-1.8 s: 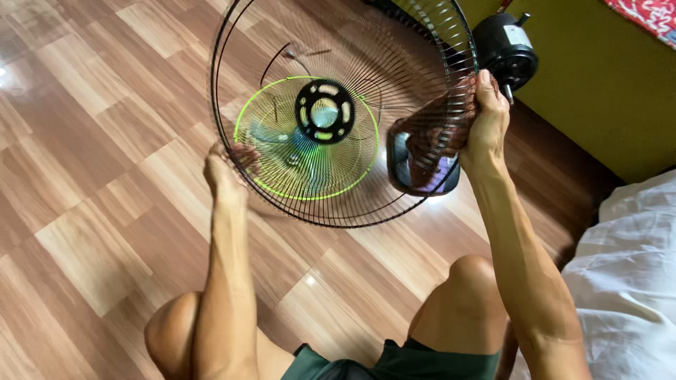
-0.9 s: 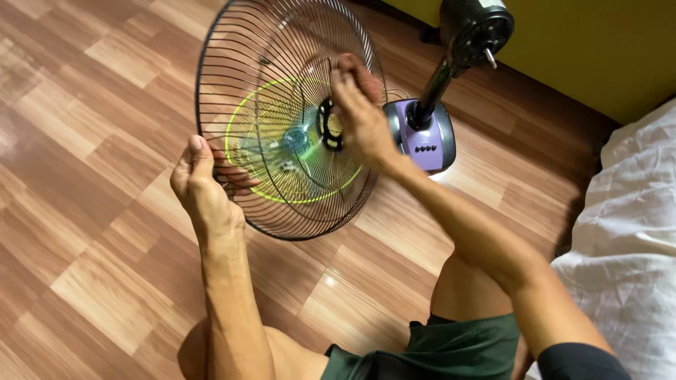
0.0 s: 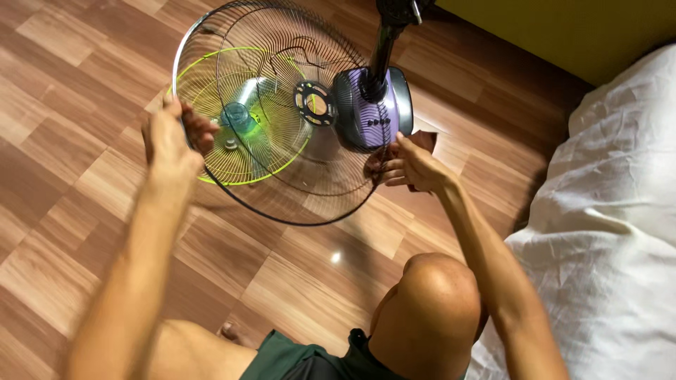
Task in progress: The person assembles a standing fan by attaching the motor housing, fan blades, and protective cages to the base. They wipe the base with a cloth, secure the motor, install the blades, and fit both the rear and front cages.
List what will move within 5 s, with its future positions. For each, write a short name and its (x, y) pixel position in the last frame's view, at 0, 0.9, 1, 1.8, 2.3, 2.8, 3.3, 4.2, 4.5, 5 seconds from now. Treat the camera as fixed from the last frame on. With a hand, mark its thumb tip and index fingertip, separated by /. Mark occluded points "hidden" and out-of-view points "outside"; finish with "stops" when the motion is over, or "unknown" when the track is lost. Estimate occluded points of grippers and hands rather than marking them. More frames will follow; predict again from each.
black wire rear fan cage: (298, 106) (169, 13) (170, 23) (211, 71) (206, 75) stops
brown cloth: (410, 158) (401, 147) (401, 147) (393, 143) (382, 103) (373, 75) (376, 71) (384, 75) (365, 95) (323, 62)
left hand: (167, 97)/(185, 110) (205, 50)/(196, 45) (202, 68)/(201, 62) (255, 125)/(249, 121) (330, 65)/(316, 66) (344, 136)/(342, 95) (344, 131)/(345, 91) (342, 134)/(344, 94) (340, 136)/(334, 97) (345, 135)/(318, 100)
right hand: (388, 144)/(379, 150) (311, 119)/(321, 128) (316, 122)/(324, 133) (372, 157)/(384, 145) (394, 95)/(405, 92) (374, 97)/(371, 77) (379, 88)/(373, 71) (370, 84)/(371, 70) (359, 130)/(355, 117) (325, 81)/(316, 66)

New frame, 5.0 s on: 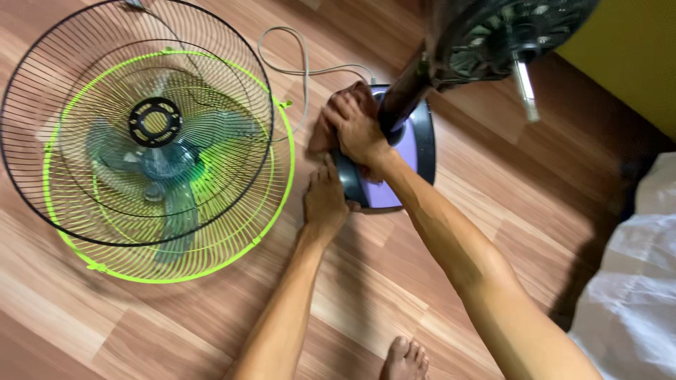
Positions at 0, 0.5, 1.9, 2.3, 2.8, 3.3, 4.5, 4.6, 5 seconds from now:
brown cloth: (340, 116) (350, 160) (424, 190) (422, 119) (407, 120) (434, 93) (433, 86) (433, 110) (476, 63)
left hand: (359, 208)/(326, 157) (344, 206)/(328, 162) (378, 174)/(348, 144) (384, 189)/(356, 145) (383, 185)/(356, 145) (389, 183)/(358, 142) (391, 187)/(360, 144) (393, 186)/(362, 143) (398, 160)/(370, 113)
right hand: (336, 129)/(325, 107) (351, 189)/(336, 169) (428, 197)/(423, 175) (417, 128)/(424, 118) (384, 143)/(413, 118) (398, 124)/(429, 100) (394, 99)/(398, 75) (392, 117)/(395, 95) (446, 51)/(432, 41)

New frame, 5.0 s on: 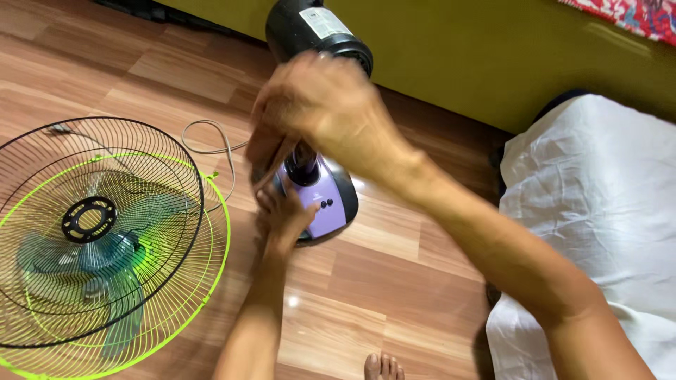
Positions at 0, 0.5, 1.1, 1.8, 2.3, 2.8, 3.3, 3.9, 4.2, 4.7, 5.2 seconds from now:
brown cloth: (270, 137) (287, 56) (261, 65) (350, 41) (365, 96) (365, 33) (364, 55) (358, 107) (299, 113) (307, 123) (343, 120)
left hand: (320, 205)/(284, 172) (326, 137)/(298, 117) (328, 142)/(303, 125) (326, 148)/(305, 131) (324, 147)/(302, 129) (325, 144)/(302, 126) (324, 146)/(304, 129) (329, 143)/(303, 131) (313, 130)/(311, 118) (326, 150)/(314, 124) (326, 146)/(306, 124)
right hand: (286, 123)/(272, 119) (315, 58)/(297, 41) (285, 65)/(275, 62) (384, 55)/(374, 31) (364, 82)/(357, 84) (360, 61)/(358, 58) (369, 80)/(368, 60) (362, 102)/(372, 90) (297, 131)/(313, 106) (312, 140)/(314, 129) (360, 120)/(358, 100)

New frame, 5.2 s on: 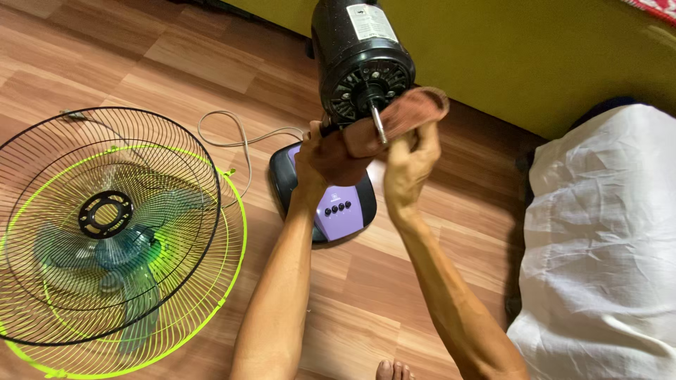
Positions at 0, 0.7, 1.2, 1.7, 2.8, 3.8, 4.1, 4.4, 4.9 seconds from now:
black wire rear fan cage: (103, 216) (103, 216) (103, 216) (103, 216) (76, 138) (286, 133) (284, 162) (270, 171) (262, 173)
brown cloth: (382, 129) (360, 140) (342, 190) (321, 223) (308, 260) stops
left hand: (352, 148)/(333, 124) (347, 152)/(324, 129) (348, 156)/(326, 129) (288, 195)/(290, 191) (61, 304)/(45, 319) (136, 208)/(130, 193) (101, 206)/(114, 211) (95, 214)/(113, 227) (50, 235)/(76, 237)
right hand: (399, 128)/(398, 106) (391, 54)/(369, 50) (350, 149)/(347, 143) (304, 182)/(298, 185) (245, 182)/(236, 179) (518, 56)/(501, 56) (491, 52)/(489, 58) (423, 109)/(422, 95) (433, 144)/(427, 119)

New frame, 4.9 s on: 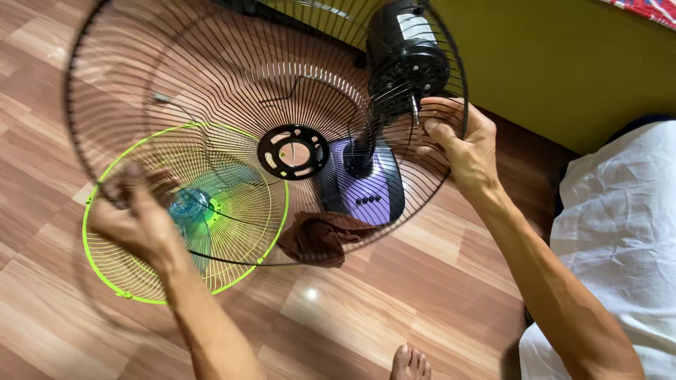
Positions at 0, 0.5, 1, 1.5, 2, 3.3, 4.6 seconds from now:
black wire rear fan cage: (287, 142) (280, 146) (392, 127) (410, 119) (408, 113) (400, 78) (404, 92)
left hand: (132, 169)/(144, 179) (91, 158)/(77, 166) (248, 142)/(246, 175) (274, 134)/(263, 153) (277, 148)/(277, 177) (296, 137)/(294, 132) (134, 238)/(136, 231)
right hand: (430, 123)/(426, 102) (430, 146)/(420, 115) (536, 108)/(534, 76) (561, 108)/(570, 90) (521, 141)/(516, 124) (505, 81)/(530, 70) (219, 233)/(219, 228)

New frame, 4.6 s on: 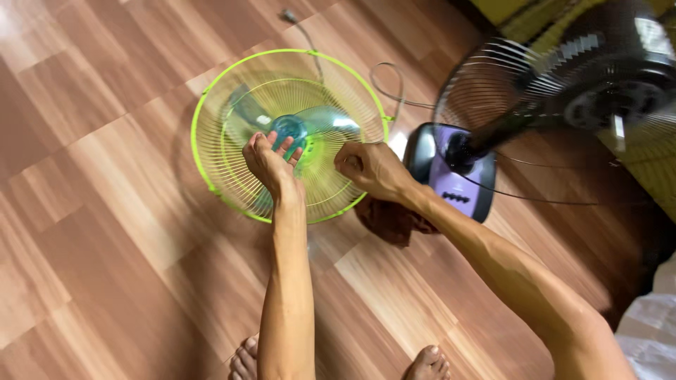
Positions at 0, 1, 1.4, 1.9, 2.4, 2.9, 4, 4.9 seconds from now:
black wire rear fan cage: (602, 103) (602, 103) (602, 103) (602, 103) (602, 103) (602, 103) (633, 90) (628, 92)
translucent blue fan blade: (287, 134) (230, 121) (246, 127) (246, 120) stops
black plastic lock nut: hidden (293, 129) (302, 140) (346, 145) (593, 151) (656, 143) (629, 104) (615, 110)
left hand: (259, 138)/(259, 133) (251, 148)/(236, 152) (262, 161)/(243, 155) (301, 123)/(304, 117) (478, 103)/(488, 95) (488, 68)/(454, 28) (468, 72)/(457, 103) (461, 75)/(451, 98)
right hand: (340, 167)/(339, 163) (301, 145)/(296, 137) (303, 156)/(305, 139) (342, 158)/(359, 133) (564, 166)/(605, 141) (620, 153)/outside (593, 114)/(658, 88) (657, 112)/(599, 136)

